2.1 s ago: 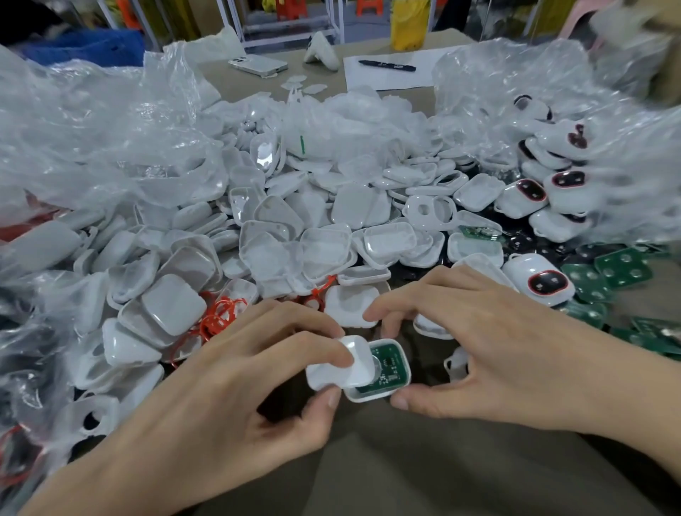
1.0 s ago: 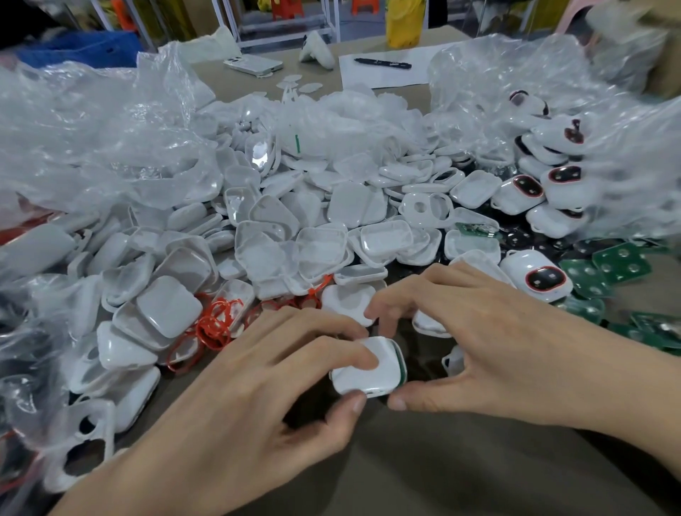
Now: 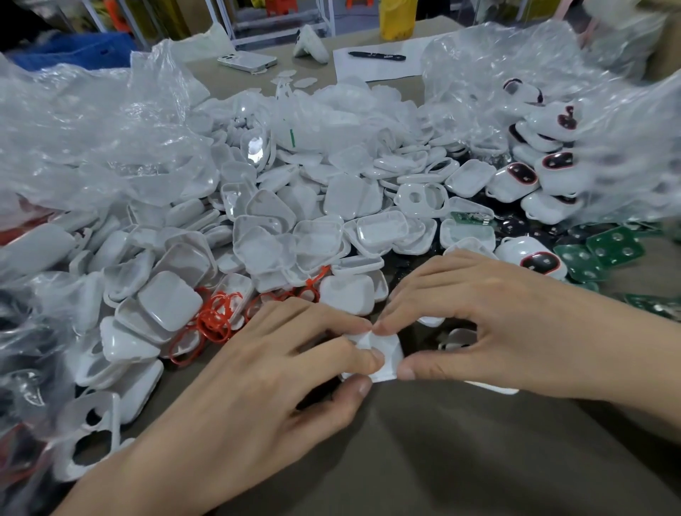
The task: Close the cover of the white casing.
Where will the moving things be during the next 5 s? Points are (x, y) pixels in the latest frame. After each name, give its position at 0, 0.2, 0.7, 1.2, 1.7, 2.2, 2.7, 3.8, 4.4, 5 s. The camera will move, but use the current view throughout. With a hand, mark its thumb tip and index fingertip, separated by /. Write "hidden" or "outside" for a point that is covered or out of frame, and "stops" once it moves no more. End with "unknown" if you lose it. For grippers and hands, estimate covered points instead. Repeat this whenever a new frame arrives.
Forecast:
white plastic cover: (371, 356) (371, 356) (370, 358) (370, 362) (369, 359) (343, 296) (340, 292) (332, 304) hidden hidden
white casing with circuit board and black window: (376, 362) (375, 361) (373, 364) (372, 369) (369, 367) (343, 304) (340, 299) (331, 300) (328, 287) (341, 287)
left hand: (363, 379)/(370, 371) (365, 380)/(372, 374) (373, 375)/(379, 374) (370, 387)/(384, 362) (364, 360)/(355, 339) (326, 298)/(328, 289) (331, 290)/(327, 280) (316, 292)/(334, 297) (330, 297)/(339, 295) (325, 290)/(352, 288)
right hand: (399, 376)/(368, 340) (391, 370)/(371, 343) (384, 370)/(380, 357) (377, 369)/(371, 353) (384, 353)/(382, 343) (352, 293)/(343, 279) (349, 287)/(342, 264) (337, 302)/(318, 283) (340, 288)/(335, 235) (366, 274)/(342, 233)

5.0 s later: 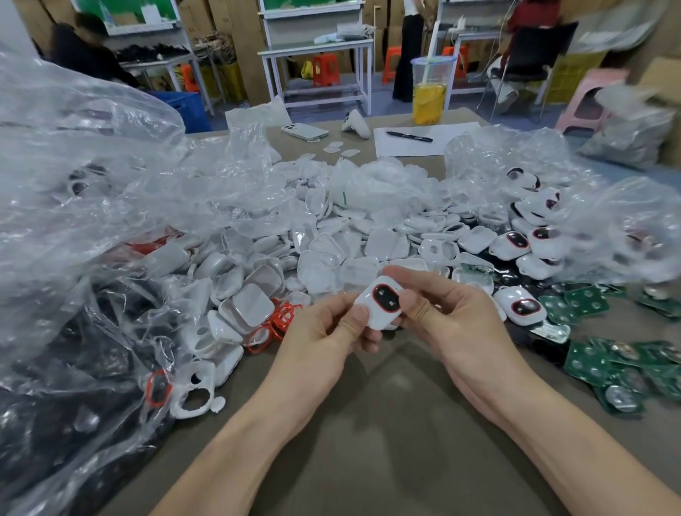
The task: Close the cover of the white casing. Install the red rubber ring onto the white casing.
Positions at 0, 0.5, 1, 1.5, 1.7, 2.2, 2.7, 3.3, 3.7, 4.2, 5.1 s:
white casing with circuit board and black window: (381, 302) (374, 305) (381, 303) (388, 305) (398, 254) (511, 246) hidden hidden hidden hidden hidden
left hand: (369, 304)/(386, 307) (369, 295)/(383, 297) (385, 311)/(389, 288) (387, 311)/(405, 282) (396, 255)/(388, 242) (536, 225)/(551, 223) (396, 218)/(419, 204) (374, 302)/(365, 270) (359, 272)/(346, 251) (310, 251)/(312, 213) (320, 236)/(315, 212)
right hand: (400, 293)/(386, 267) (382, 302)/(375, 273) (385, 294)/(381, 269) (385, 295)/(386, 281) (439, 239)/(440, 218) (555, 229)/(565, 194) (489, 239)/(477, 200) (402, 256)/(407, 239) (408, 246)/(404, 236) (396, 263)/(395, 242) (356, 273)/(344, 249)

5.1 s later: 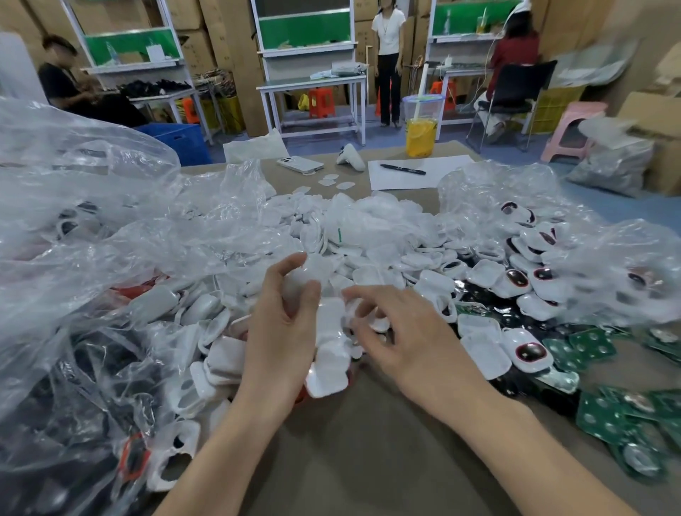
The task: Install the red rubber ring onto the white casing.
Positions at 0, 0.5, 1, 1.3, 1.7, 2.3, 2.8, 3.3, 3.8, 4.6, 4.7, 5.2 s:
white casing shell with two holes: hidden hidden hidden hidden hidden hidden hidden hidden hidden (460, 229) (423, 221) (386, 262)
left hand: (314, 280)/(310, 256) (325, 296)/(316, 277) (317, 295)/(315, 278) (317, 295)/(316, 280) (314, 298)/(313, 282) (318, 297)/(319, 281) (314, 298)/(318, 282) (314, 299)/(319, 287) (312, 298)/(318, 286) (315, 300)/(320, 287) (314, 297)/(321, 287) (256, 259)/(271, 247)
right hand: (353, 319)/(340, 294) (384, 217)/(400, 196) (419, 240)/(426, 257) (404, 249)/(414, 257) (426, 243)/(419, 237) (422, 250)/(412, 234) (474, 239)/(458, 223) (450, 263)/(438, 255) (438, 237)/(434, 237) (445, 228)/(441, 212) (412, 222)/(413, 196) (396, 238)/(376, 221)

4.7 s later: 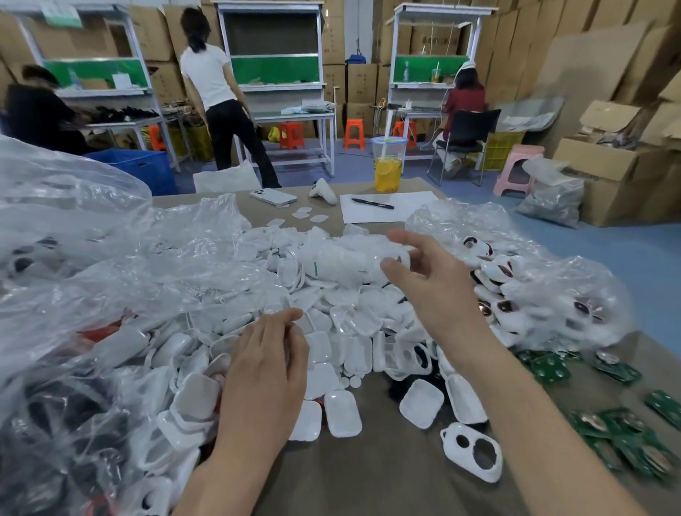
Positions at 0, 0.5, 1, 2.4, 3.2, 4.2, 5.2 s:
white casing shell with two holes: (396, 259) (363, 297) (360, 300) (363, 308) (366, 321) (356, 333) (357, 332)
left hand: (293, 334)/(299, 323) (237, 300)/(251, 286) (158, 254)/(162, 241) (242, 385)/(259, 350) (288, 334)/(325, 307) (318, 307)/(328, 312) (326, 314)/(328, 311)
right hand: (385, 259)/(386, 236) (371, 275)/(353, 259) (361, 291)/(342, 267) (351, 309)/(348, 276) (344, 295)/(337, 300) (332, 309)/(324, 314) (337, 308)/(328, 312)

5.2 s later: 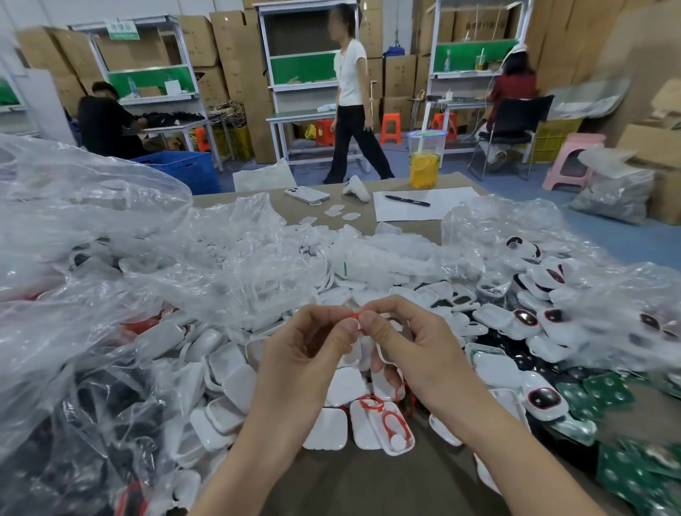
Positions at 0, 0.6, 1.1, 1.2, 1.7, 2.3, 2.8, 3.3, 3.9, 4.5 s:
white casing shell with two holes: (387, 340) (388, 340) (385, 340) (384, 340) (390, 333) (399, 322) (370, 324) (372, 329) stops
red rubber ring: (354, 319) (354, 319) (351, 320) (350, 321) (336, 313) (349, 314) (357, 321) stops
left hand: (354, 321)/(356, 317) (354, 325)/(354, 320) (348, 322)/(350, 320) (346, 322)/(348, 318) (349, 314)/(359, 307) (357, 322)/(355, 284) (368, 332)/(365, 314) (362, 336)/(365, 315) (356, 336)/(358, 314) (359, 333)/(365, 315)
right hand: (366, 315)/(356, 317) (363, 316)/(359, 321) (362, 322)/(356, 324) (359, 324)/(354, 324) (351, 321)/(346, 320) (396, 305)/(376, 299) (379, 301)/(347, 294) (369, 317)/(352, 307) (366, 323)/(350, 314) (367, 321)/(350, 316)

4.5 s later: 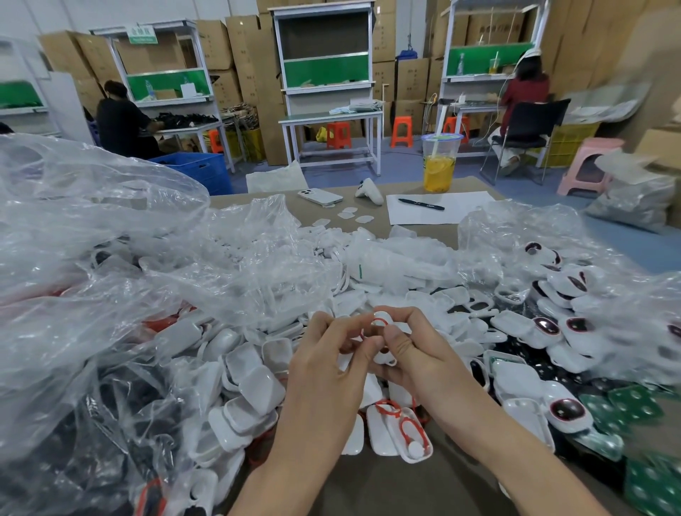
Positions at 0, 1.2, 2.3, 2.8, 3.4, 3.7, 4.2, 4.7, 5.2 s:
white casing shell with two holes: (385, 336) (383, 335) (382, 336) (380, 338) (376, 343) (373, 343) stops
left hand: (376, 337)/(382, 318) (377, 332)/(377, 314) (375, 331)/(387, 313) (382, 332)/(377, 315) (374, 337)/(376, 321) (367, 339)/(373, 326) (364, 339)/(372, 324) (361, 339)/(360, 324) (357, 338)/(360, 322)
right hand: (384, 324)/(367, 319) (382, 318)/(368, 316) (389, 322)/(371, 317) (384, 328)/(365, 312) (377, 327)/(356, 311) (375, 329)/(355, 313) (371, 328)/(353, 314) (366, 338)/(352, 319) (365, 340)/(350, 319)

